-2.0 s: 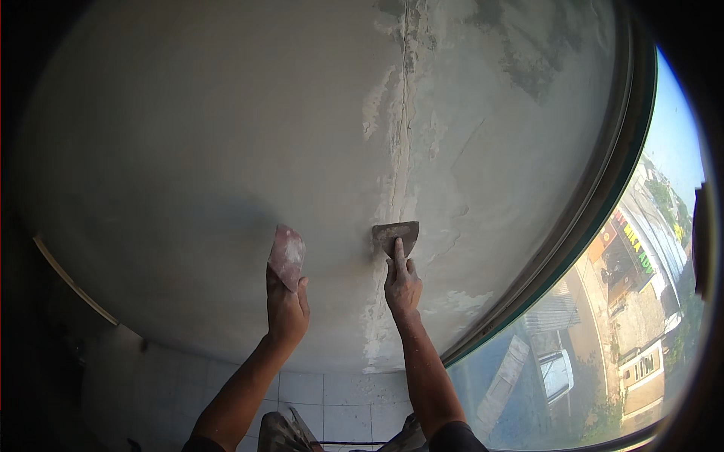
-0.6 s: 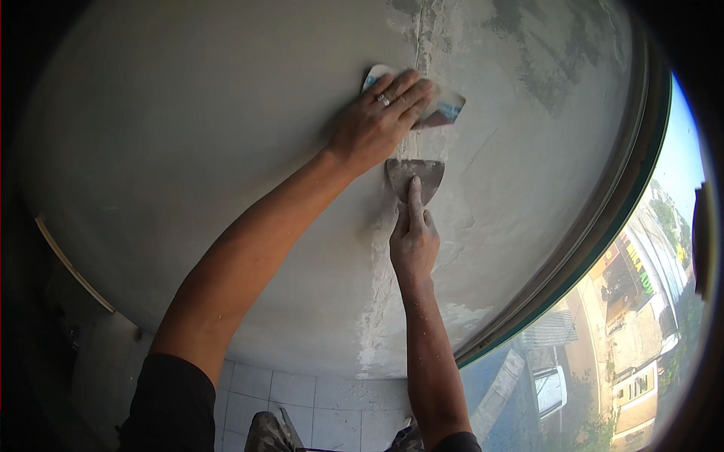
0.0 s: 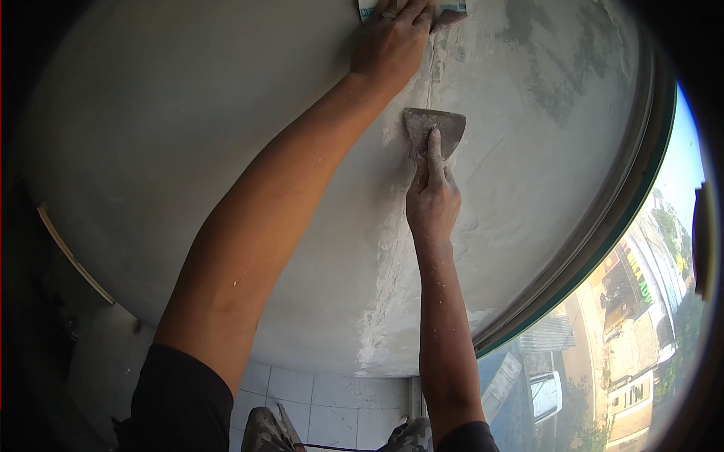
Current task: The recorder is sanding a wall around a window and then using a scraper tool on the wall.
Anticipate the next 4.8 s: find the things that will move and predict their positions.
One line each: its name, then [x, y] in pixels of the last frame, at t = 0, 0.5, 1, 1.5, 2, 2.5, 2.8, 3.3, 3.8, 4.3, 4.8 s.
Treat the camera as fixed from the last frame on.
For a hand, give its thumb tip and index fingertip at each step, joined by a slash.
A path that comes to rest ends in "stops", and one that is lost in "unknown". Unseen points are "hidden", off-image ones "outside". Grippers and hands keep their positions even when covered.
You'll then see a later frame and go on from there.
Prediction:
metal scraper with yellow handle: [434, 139] [437, 135] [436, 154] [442, 113] [449, 93] [442, 135] [442, 132] [443, 116] [442, 113] [441, 131] [444, 100]
folded sandpaper sheet: [414, 11] [426, 24] [423, 88] [413, 32] [418, 2] [421, 11] [420, 9] [415, 9] stops
left hand: [421, 47]/[434, 24] [434, 48]/[447, 26] [420, 97]/[438, 77] [417, 39]/[436, 21] [412, 23]/[434, 9] [414, 29]/[435, 14] [414, 28]/[434, 16] [410, 29]/[432, 15] [410, 29]/[434, 12] stops
right hand: [424, 171]/[437, 139] [423, 165]/[438, 133] [420, 176]/[433, 145] [432, 134]/[446, 104] [438, 125]/[449, 95] [433, 150]/[443, 120] [432, 146]/[442, 115] [433, 142]/[444, 110] [432, 137]/[443, 108] [431, 149]/[440, 119] [432, 132]/[445, 97]

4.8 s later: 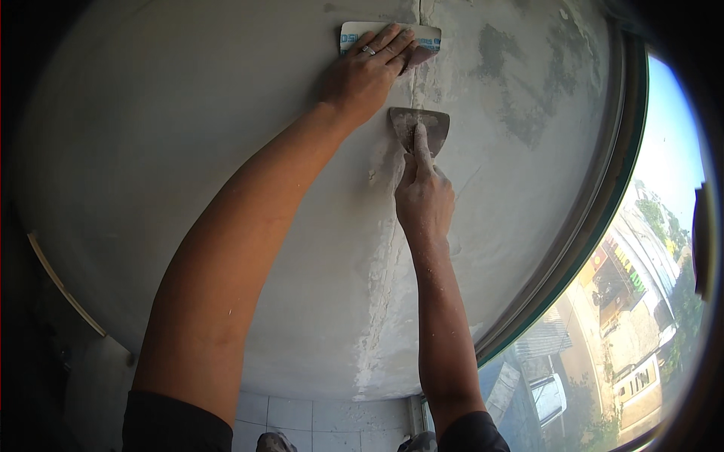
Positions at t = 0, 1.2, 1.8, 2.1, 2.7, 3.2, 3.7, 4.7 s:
metal scraper with yellow handle: [420, 136] [418, 151] [417, 145] [419, 148] [421, 138] [421, 127] [413, 133] [423, 121]
right hand: [410, 167]/[420, 133] [409, 176]/[417, 143] [408, 168]/[418, 137] [409, 167]/[417, 136] [409, 160]/[418, 130] [412, 154]/[419, 124] [409, 158]/[415, 130] [416, 143]/[422, 116]

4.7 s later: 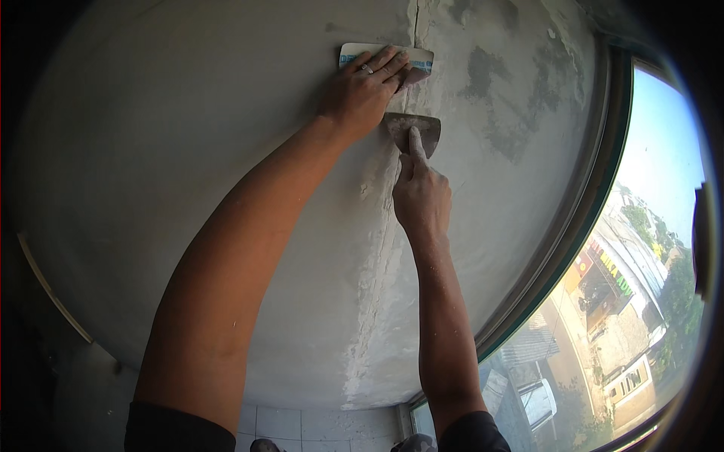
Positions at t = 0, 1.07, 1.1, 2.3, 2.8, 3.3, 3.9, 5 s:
metal scraper with yellow handle: [413, 138] [413, 124] [415, 113] [417, 107] [408, 131] [423, 93] [426, 92] [433, 62]
folded sandpaper sheet: [386, 63] [384, 67] [384, 63] [388, 60] [384, 62] [386, 62] [389, 48] [386, 49]
left hand: [388, 88]/[401, 70] [394, 85]/[398, 69] [395, 84]/[398, 69] [391, 81]/[393, 64] [393, 83]/[392, 67] [388, 77]/[382, 60] [378, 63]/[369, 70] [376, 64]/[369, 75]
right hand: [406, 159]/[412, 133] [406, 151]/[412, 127] [407, 143]/[413, 120] [406, 137]/[412, 112] [407, 143]/[410, 121] [415, 117]/[420, 96] [422, 111]/[426, 92] [424, 76]/[428, 57]

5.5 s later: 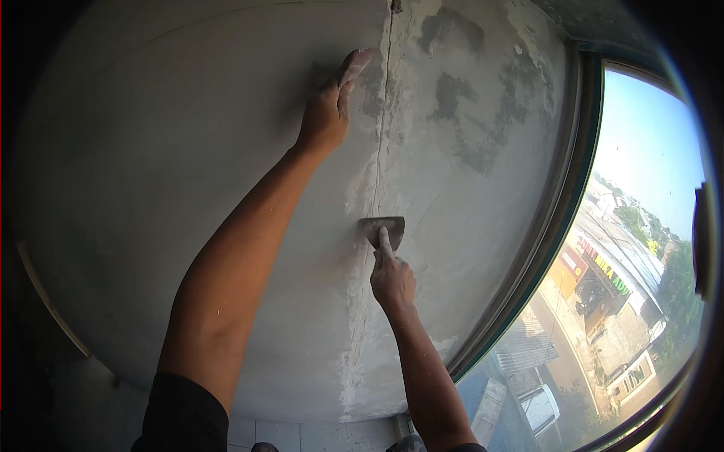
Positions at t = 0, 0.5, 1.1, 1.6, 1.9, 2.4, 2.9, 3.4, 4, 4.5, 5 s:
metal scraper with yellow handle: [384, 236] [384, 379] [365, 403] [365, 405] [366, 404] [360, 405] [358, 411] [359, 409] [372, 374] [331, 383] [308, 347]
folded sandpaper sheet: [356, 68] [382, 102] [337, 43] [365, 255] [323, 164] [375, 164] [350, 94] [365, 246] [337, 381] [349, 390] [425, 224]
left hand: [348, 81]/[343, 83] [381, 124]/[390, 104] [360, 53]/[365, 26] [355, 269]/[370, 255] [324, 193]/[334, 169] [373, 190]/[385, 168] [355, 117]/[363, 90] [360, 268]/[371, 251] [328, 375]/[315, 362] [332, 380]/[341, 387] [305, 347]/[317, 353]
right hand: [378, 254]/[384, 232] [378, 389]/[381, 376] [360, 414]/[364, 401] [359, 413]/[362, 402] [362, 413]/[366, 402] [357, 414]/[360, 404] [354, 418]/[356, 409] [357, 417]/[360, 408] [367, 390]/[380, 376] [357, 390]/[368, 378] [419, 231]/[419, 219]

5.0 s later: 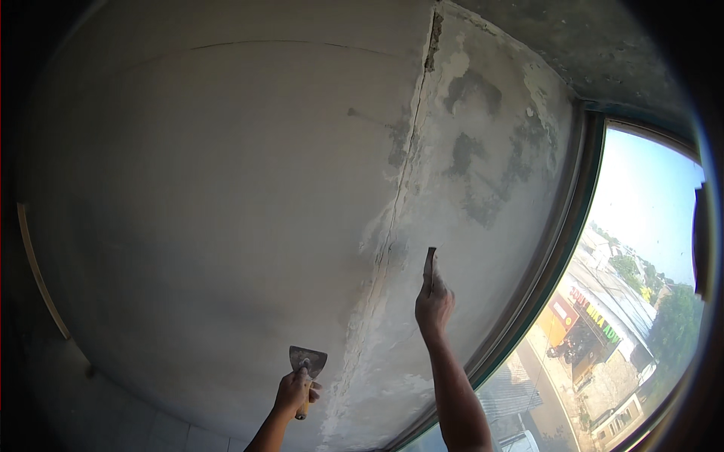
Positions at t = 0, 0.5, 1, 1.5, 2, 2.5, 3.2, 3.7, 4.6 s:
metal scraper with yellow handle: [305, 371] [293, 380] [299, 274] [394, 147] [404, 138] [401, 173] [358, 269] [347, 289] [351, 289]
folded sandpaper sheet: [431, 268] [409, 150] [406, 158] [451, 181] [449, 179] [454, 180] [484, 142] [500, 176] [511, 156]
left hand: [303, 370]/[313, 377] [291, 380]/[301, 389] [299, 281]/[297, 288] [400, 146]/[383, 160] [412, 140]/[399, 155] [405, 159]/[400, 175] [360, 269]/[354, 284] [343, 290]/[336, 304] [343, 289]/[336, 301]
right hand: [425, 273]/[426, 263] [411, 164]/[403, 142] [428, 163]/[420, 143] [452, 190]/[445, 166] [451, 192]/[443, 165] [451, 192]/[446, 165] [471, 154]/[477, 136] [477, 184]/[484, 168] [487, 169]/[485, 155]

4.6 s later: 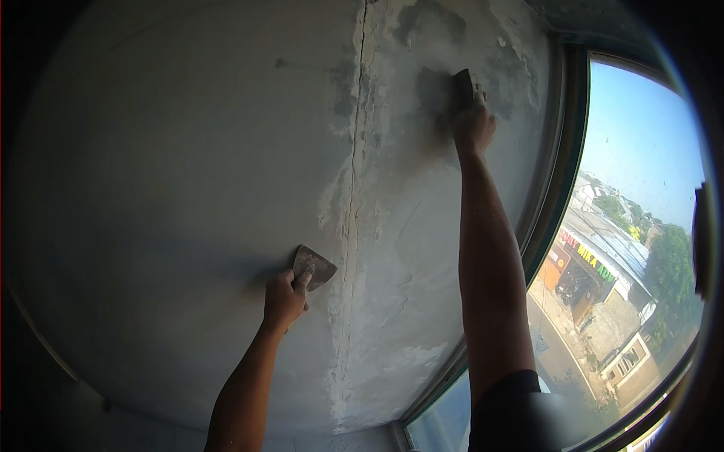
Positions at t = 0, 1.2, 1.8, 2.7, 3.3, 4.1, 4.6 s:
metal scraper with yellow handle: [309, 272] [294, 276] [296, 274] [303, 274] [298, 275] [286, 276] [280, 277]
folded sandpaper sheet: [467, 90] [381, 84] [398, 92] [471, 165] [477, 122] [408, 129] [413, 130]
left hand: [300, 274]/[296, 289] [297, 278]/[292, 295] [297, 274]/[290, 293] [302, 275]/[297, 292] [301, 274]/[293, 292] [285, 275]/[278, 294] [280, 275]/[275, 292]
right hand: [441, 109]/[437, 94] [398, 102]/[394, 79] [397, 110]/[397, 83] [456, 158]/[463, 146] [460, 125]/[464, 109] [415, 144]/[410, 119] [426, 146]/[420, 124]

